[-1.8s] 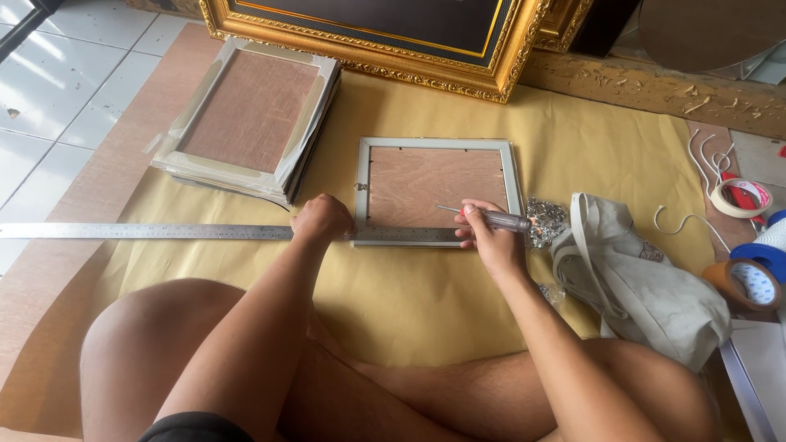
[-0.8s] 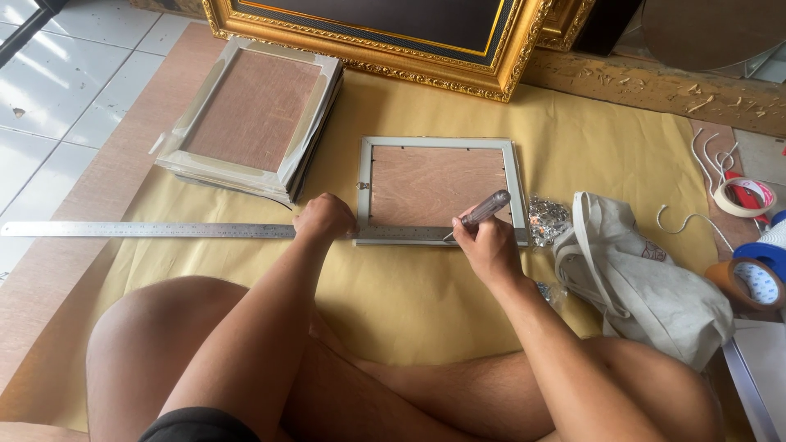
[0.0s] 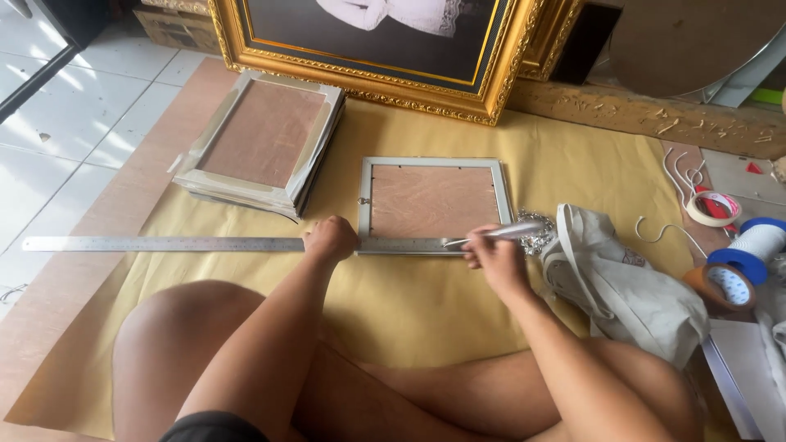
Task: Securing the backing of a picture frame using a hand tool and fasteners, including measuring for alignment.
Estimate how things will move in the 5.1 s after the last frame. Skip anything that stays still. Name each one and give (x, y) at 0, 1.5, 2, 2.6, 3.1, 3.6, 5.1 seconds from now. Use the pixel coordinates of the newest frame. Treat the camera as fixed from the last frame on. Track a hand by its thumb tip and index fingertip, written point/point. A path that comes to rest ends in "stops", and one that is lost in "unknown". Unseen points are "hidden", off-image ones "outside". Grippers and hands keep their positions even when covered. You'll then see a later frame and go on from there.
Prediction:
long steel ruler: (268, 244) (319, 256) stops
clear-handled screwdriver: (497, 233) (553, 268) (560, 264) (581, 237) (549, 237) (530, 240) (536, 244)
left hand: (349, 241)/(350, 240) (494, 311)/(506, 286) (478, 289)/(487, 277) (479, 284)/(490, 274) (480, 279)/(493, 272) (485, 261)/(487, 246) (455, 241)/(454, 241)
right hand: (471, 234)/(471, 235) (555, 289)/(569, 287) (556, 284)/(574, 279) (565, 259)/(575, 249) (549, 250)/(555, 240) (520, 262)/(525, 258) (531, 257)/(538, 262)

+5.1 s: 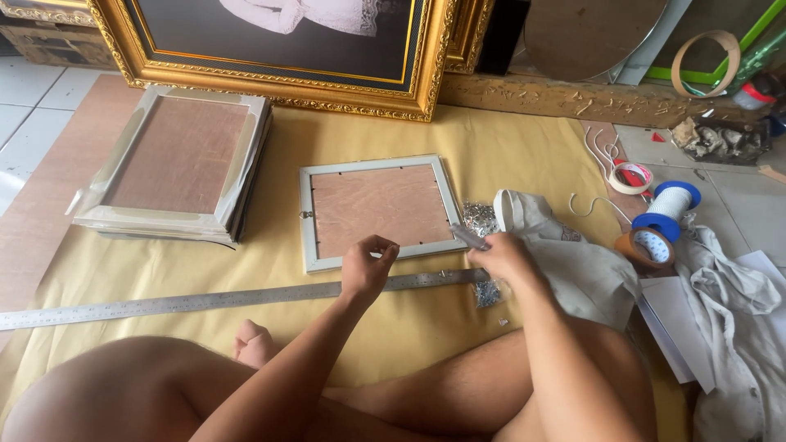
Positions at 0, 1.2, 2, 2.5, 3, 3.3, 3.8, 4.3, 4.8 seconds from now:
clear-handled screwdriver: (474, 242) (491, 218) (418, 232) (416, 234) (411, 207) (406, 212) stops
small metal frame hanger: hidden hidden (397, 240) (394, 240) (372, 250) stops
left hand: (396, 250)/(396, 249) (397, 255)/(401, 251) (393, 245)/(392, 242) (391, 241)/(391, 239) (378, 254)/(383, 250) stops
right hand: (471, 255)/(479, 259) (476, 225)/(484, 231) (397, 235)/(401, 234) (398, 242)/(399, 236) (398, 212)/(407, 194) (396, 216)/(405, 194) (395, 219)/(402, 198) stops

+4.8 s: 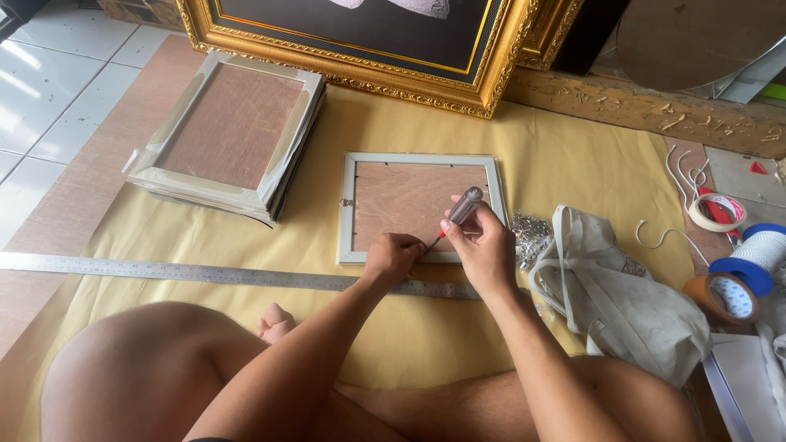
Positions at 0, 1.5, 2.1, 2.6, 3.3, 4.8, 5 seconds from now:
left hand: (423, 251)/(426, 249) (422, 255)/(427, 251) (425, 270)/(424, 256) (424, 271)/(424, 253) (424, 264)/(422, 254) stops
right hand: (445, 223)/(455, 201) (441, 224)/(447, 205) (441, 221)/(448, 206) (441, 221)/(447, 206) (438, 224)/(443, 210) stops

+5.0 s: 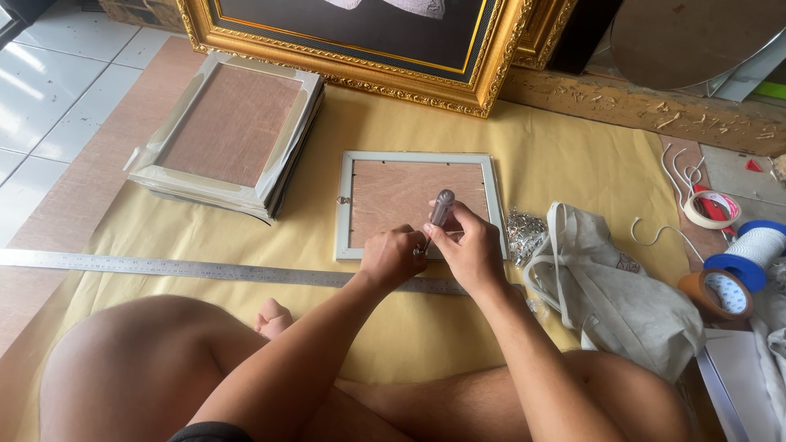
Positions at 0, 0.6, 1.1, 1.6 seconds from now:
left hand: (423, 257)/(418, 250) (416, 257)/(416, 250) (414, 275)/(416, 250) (392, 343)/(382, 321)

